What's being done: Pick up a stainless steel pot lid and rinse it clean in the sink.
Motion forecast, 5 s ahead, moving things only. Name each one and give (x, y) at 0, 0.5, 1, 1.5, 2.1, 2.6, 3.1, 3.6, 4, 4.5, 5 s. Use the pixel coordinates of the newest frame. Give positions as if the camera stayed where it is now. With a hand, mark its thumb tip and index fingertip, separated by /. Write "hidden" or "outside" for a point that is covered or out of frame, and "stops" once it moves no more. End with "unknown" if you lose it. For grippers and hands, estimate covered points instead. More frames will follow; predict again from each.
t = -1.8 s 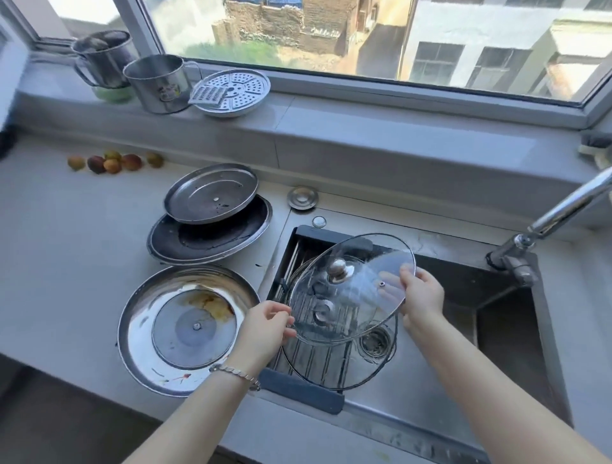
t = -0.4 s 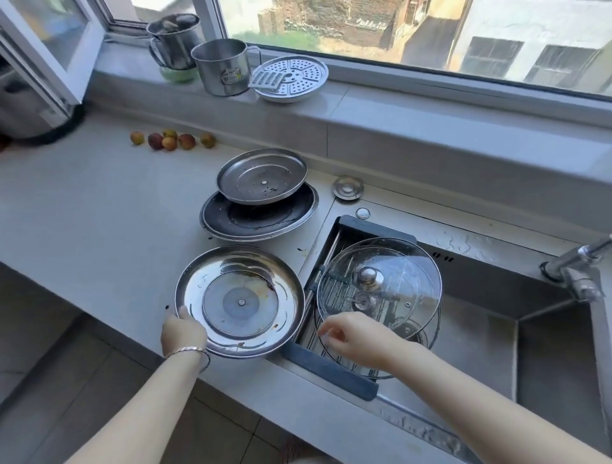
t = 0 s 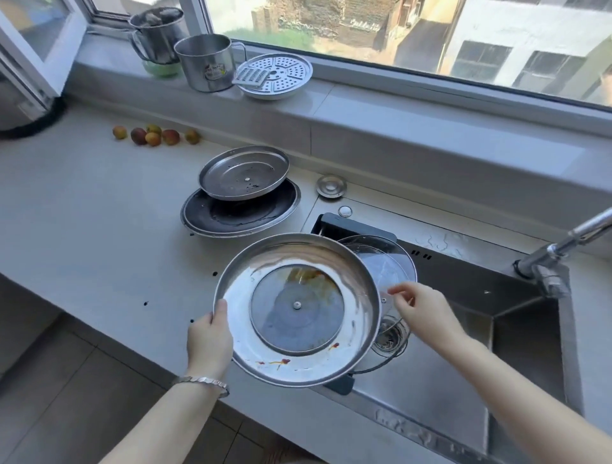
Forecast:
steel lid with glass center and black knob: (297, 309) (488, 305) (509, 294) (513, 294) (538, 297) (536, 298) (542, 310) (548, 321) (515, 284) (495, 270) (525, 279)
left hand: (221, 298)/(225, 330) (395, 256)/(394, 288) (418, 248)/(414, 277) (421, 248)/(416, 276) (433, 249)/(432, 281) (428, 254)/(431, 288) (432, 263)/(438, 297) (431, 274)/(440, 307) (428, 247)/(427, 276) (405, 240)/(410, 272) (419, 246)/(427, 278)
right hand: (397, 293)/(384, 293) (573, 295)/(564, 313) (548, 280)/(540, 294) (551, 290)/(543, 302) (444, 316)/(440, 278) (466, 293)/(484, 259) (465, 276)/(493, 257) (447, 299)/(436, 263) (466, 326)/(495, 313) (468, 344)/(449, 353) (476, 327)/(448, 311)

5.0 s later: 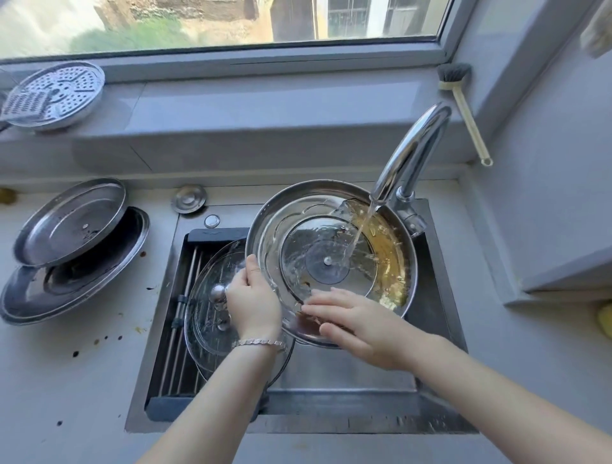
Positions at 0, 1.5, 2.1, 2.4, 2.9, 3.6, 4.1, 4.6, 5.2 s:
steel lid with glass center and black knob: (330, 262) (312, 263) (328, 341) (358, 309) (357, 275) (360, 288) (394, 316) (354, 307) (352, 289)
left hand: (246, 253)/(263, 286) (253, 227)/(263, 260) (319, 251)/(317, 250) (299, 284)/(311, 260) (287, 272)/(294, 233) (315, 285)/(306, 271) (363, 298)/(354, 307) (301, 256)/(330, 276) (281, 254)/(315, 267)
right hand: (315, 321)/(300, 307) (358, 338)/(343, 335) (353, 325)/(348, 342) (342, 282)/(368, 273) (292, 286)/(287, 244) (342, 319)/(349, 326) (393, 300)/(391, 306) (349, 242)/(347, 236) (296, 275)/(295, 235)

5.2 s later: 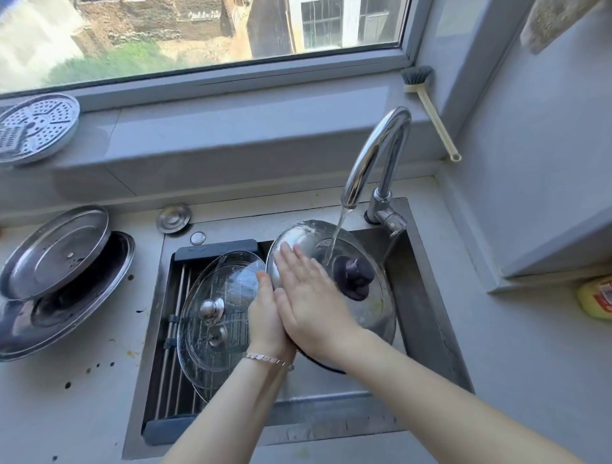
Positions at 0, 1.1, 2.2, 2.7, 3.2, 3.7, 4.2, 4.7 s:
steel lid with glass center and black knob: (335, 293) (291, 290) (296, 268) (315, 258) (310, 284) (304, 310) (300, 291) (302, 296)
left hand: (262, 265)/(297, 274) (210, 282)/(242, 273) (254, 264)/(275, 269) (279, 240)/(286, 252) (236, 255)/(255, 257) (232, 254)/(255, 269) (224, 247)/(245, 258) (249, 230)/(265, 264)
right hand: (276, 284)/(273, 245) (333, 260)/(340, 239) (298, 293)/(288, 267) (333, 259)/(323, 238) (360, 278)/(346, 265) (311, 270)/(319, 270) (307, 240)/(311, 251) (332, 256)/(329, 269)

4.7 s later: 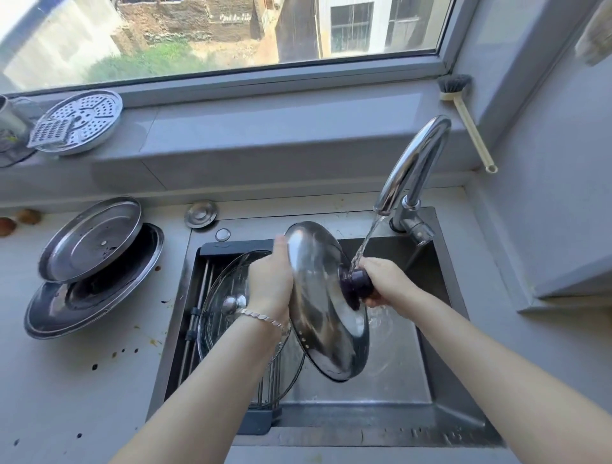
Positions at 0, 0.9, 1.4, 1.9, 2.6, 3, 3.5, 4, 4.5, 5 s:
steel lid with glass center and black knob: (327, 299) (331, 320) (365, 293) (369, 323) (365, 334) (344, 322) (352, 284) (393, 322) (327, 316) (240, 333)
left hand: (280, 230)/(293, 265) (255, 283)/(281, 298) (285, 270)/(314, 273) (333, 282)/(334, 263) (287, 281)/(304, 314) (280, 277)/(293, 303) (349, 267)/(334, 283) (300, 328)/(307, 324) (222, 329)/(227, 320) (153, 358)/(154, 354)
right hand: (357, 261)/(354, 275) (379, 272)/(369, 291) (445, 257)/(412, 266) (431, 296)/(399, 317) (417, 260)/(424, 266) (391, 253)/(391, 252) (354, 321)/(368, 321) (440, 294)/(449, 309) (389, 274)/(376, 282) (255, 298)/(259, 307)

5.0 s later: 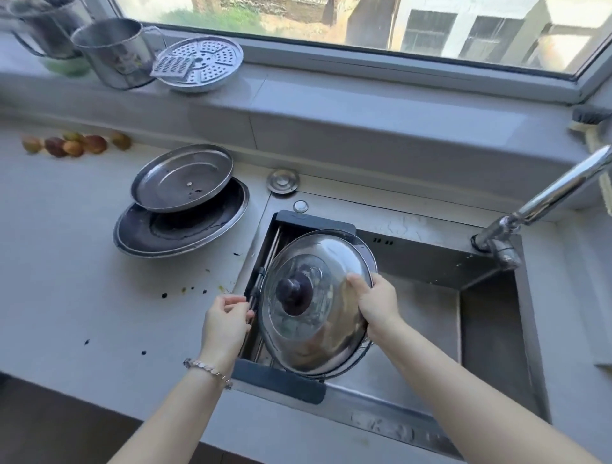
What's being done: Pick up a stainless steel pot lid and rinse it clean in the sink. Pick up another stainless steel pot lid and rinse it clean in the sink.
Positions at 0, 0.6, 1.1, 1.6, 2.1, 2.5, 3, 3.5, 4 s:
steel lid with glass center and black knob: (314, 302) (302, 306) (348, 301) stops
small steel lid with white knob: (182, 178) (182, 178) (181, 175) (185, 182) (256, 201) (372, 269) (405, 289) (419, 289) (420, 288)
chrome faucet handle: (506, 255) (506, 255) (506, 255) (506, 255) (506, 255) (506, 255) (510, 252) (512, 254) (522, 252)
left hand: (242, 301)/(246, 298) (248, 294)/(253, 292) (180, 197)/(176, 196) (174, 203)/(186, 213) (198, 216)/(205, 226) (298, 240)/(308, 261) (360, 242)/(369, 267) (374, 241)/(384, 264) (371, 244)/(381, 267)
right hand: (346, 274)/(347, 283) (343, 283)/(363, 302) (295, 210)/(302, 222) (301, 217)/(302, 228) (371, 273)/(369, 286) (499, 290)/(500, 315) (497, 253)/(493, 266) (509, 263)/(505, 267) (510, 258)/(500, 273)

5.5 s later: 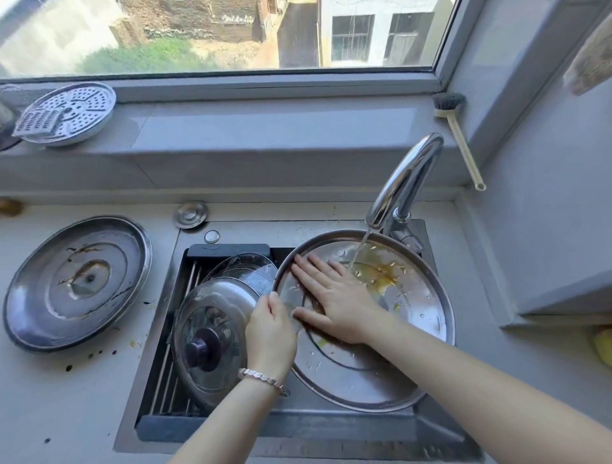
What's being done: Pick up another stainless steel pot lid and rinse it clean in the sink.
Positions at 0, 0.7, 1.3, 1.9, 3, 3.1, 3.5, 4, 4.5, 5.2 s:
small steel lid with white knob: (362, 320) (335, 266) (351, 291) (319, 276) (346, 321) (343, 316) (337, 307) (339, 293) (375, 356) (349, 298)
left hand: (269, 290)/(282, 314) (253, 269)/(269, 290) (264, 277)/(277, 300) (278, 230)/(276, 235) (263, 279)/(275, 298) (259, 279)/(275, 304) (257, 268)/(268, 307) (269, 259)/(278, 280) (341, 299)/(331, 314) (308, 269)/(325, 265)
right hand: (290, 309)/(288, 259) (319, 269)/(346, 230) (311, 273)/(316, 228) (357, 358)/(346, 362) (273, 324)/(268, 283) (281, 355)/(263, 313) (345, 276)/(358, 244) (332, 351)/(343, 356) (368, 330)/(379, 327) (303, 287)/(306, 247)

